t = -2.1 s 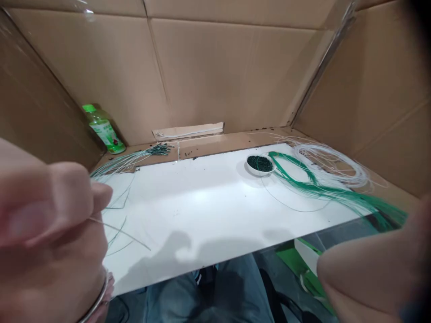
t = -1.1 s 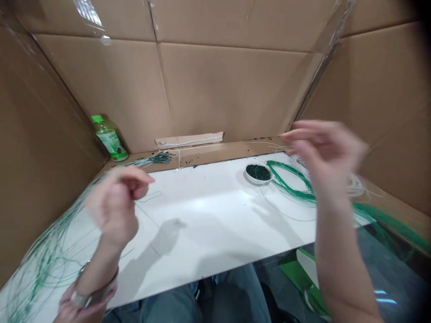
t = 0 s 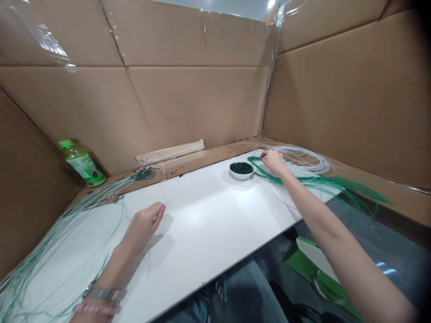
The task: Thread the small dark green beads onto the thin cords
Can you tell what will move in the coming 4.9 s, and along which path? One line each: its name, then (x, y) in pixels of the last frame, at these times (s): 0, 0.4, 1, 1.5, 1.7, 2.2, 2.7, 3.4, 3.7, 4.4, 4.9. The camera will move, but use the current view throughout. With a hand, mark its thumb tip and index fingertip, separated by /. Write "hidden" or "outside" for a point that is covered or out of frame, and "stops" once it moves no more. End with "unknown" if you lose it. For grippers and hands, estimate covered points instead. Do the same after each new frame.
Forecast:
thin green and white cord pair: (166, 205) (170, 205) (172, 207) (172, 207) (174, 207) stops
pinch of dark green beads: hidden hidden (240, 166) (213, 174) (213, 180) stops
left hand: (163, 208)/(161, 217) (166, 210)/(163, 219) (167, 210)/(164, 221) (168, 211)/(165, 220) (169, 212)/(165, 222) (170, 213)/(167, 222) stops
right hand: (258, 161)/(260, 157) (236, 167)/(237, 164) (236, 165)/(237, 162) (212, 173)/(213, 171) (210, 179)/(211, 176) (212, 179)/(213, 177) stops

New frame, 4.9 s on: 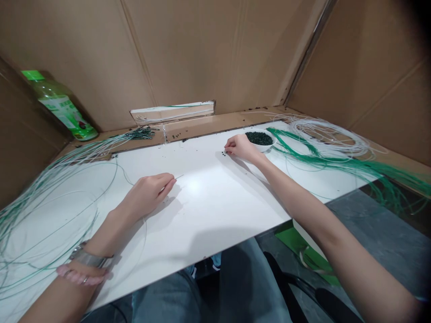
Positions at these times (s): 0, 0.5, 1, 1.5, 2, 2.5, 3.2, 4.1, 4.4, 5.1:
pinch of dark green beads: hidden hidden hidden hidden hidden hidden hidden (256, 141) (240, 136) (228, 147)

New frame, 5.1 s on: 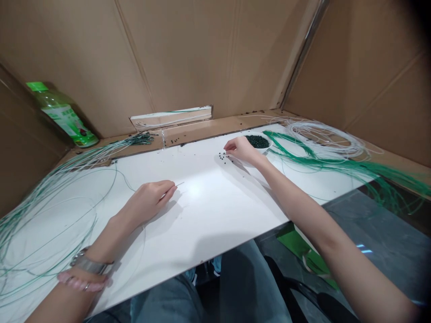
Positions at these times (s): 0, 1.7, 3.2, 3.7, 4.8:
left hand: (174, 189)/(167, 199) (176, 188)/(167, 201) (176, 190)/(166, 201) (176, 190)/(167, 202) (181, 176)/(178, 197)

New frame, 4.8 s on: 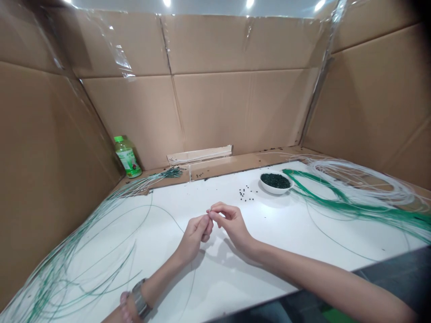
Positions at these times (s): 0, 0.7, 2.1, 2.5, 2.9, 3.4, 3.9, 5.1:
thin green and white cord pair: (207, 215) (217, 203) (257, 232) (254, 232) (249, 233) (235, 236) (213, 220) (191, 226)
small dark green bead: hidden hidden hidden hidden (242, 189) (220, 142) (189, 128) (178, 144)
left hand: (208, 213)/(204, 233) (189, 212)/(176, 227) (237, 202)/(235, 196) (246, 202)/(245, 197) (243, 190)/(245, 191) (218, 138)/(206, 132) (195, 133)/(173, 116) (194, 156)/(142, 105)
right hand: (209, 214)/(209, 218) (256, 168)/(259, 173) (295, 196)/(295, 201) unknown

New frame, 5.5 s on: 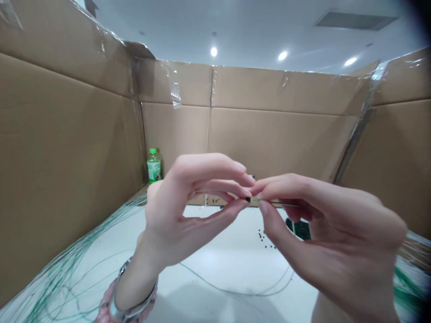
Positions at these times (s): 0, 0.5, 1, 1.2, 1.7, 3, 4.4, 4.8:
thin green and white cord pair: (246, 294) (247, 295) (246, 294) (247, 292) (247, 293) (248, 293) (252, 294) (254, 294)
left hand: (244, 204)/(244, 169) (242, 207)/(256, 181) (240, 208)/(254, 180) (239, 205)/(261, 181) (241, 204)/(260, 192) (239, 205)/(263, 186) (248, 201)/(239, 160) (252, 204)/(245, 162)
right hand: (263, 206)/(260, 210) (265, 206)/(265, 214) (265, 208)/(264, 214) (265, 205)/(267, 214) (263, 206)/(265, 214) (264, 205)/(263, 214) (265, 203)/(268, 209) (266, 207)/(269, 212)

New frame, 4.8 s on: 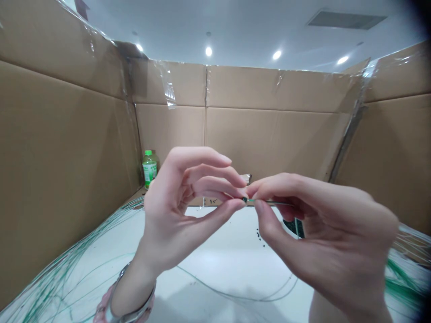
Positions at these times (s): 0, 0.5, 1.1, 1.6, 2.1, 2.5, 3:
thin green and white cord pair: (248, 300) (249, 301) (255, 192) (253, 191) (250, 189) (244, 191) (244, 187)
left hand: (245, 206)/(235, 164) (244, 210)/(248, 178) (229, 199)/(244, 197) (233, 201)/(250, 203) (234, 195)/(251, 195) (227, 193)/(249, 197) (226, 191)/(247, 198)
right hand: (259, 208)/(262, 214) (257, 207)/(254, 210) (253, 191)/(250, 204) (252, 190)/(250, 203) (250, 189)/(250, 204) (244, 192)/(249, 207) (248, 190)/(249, 204)

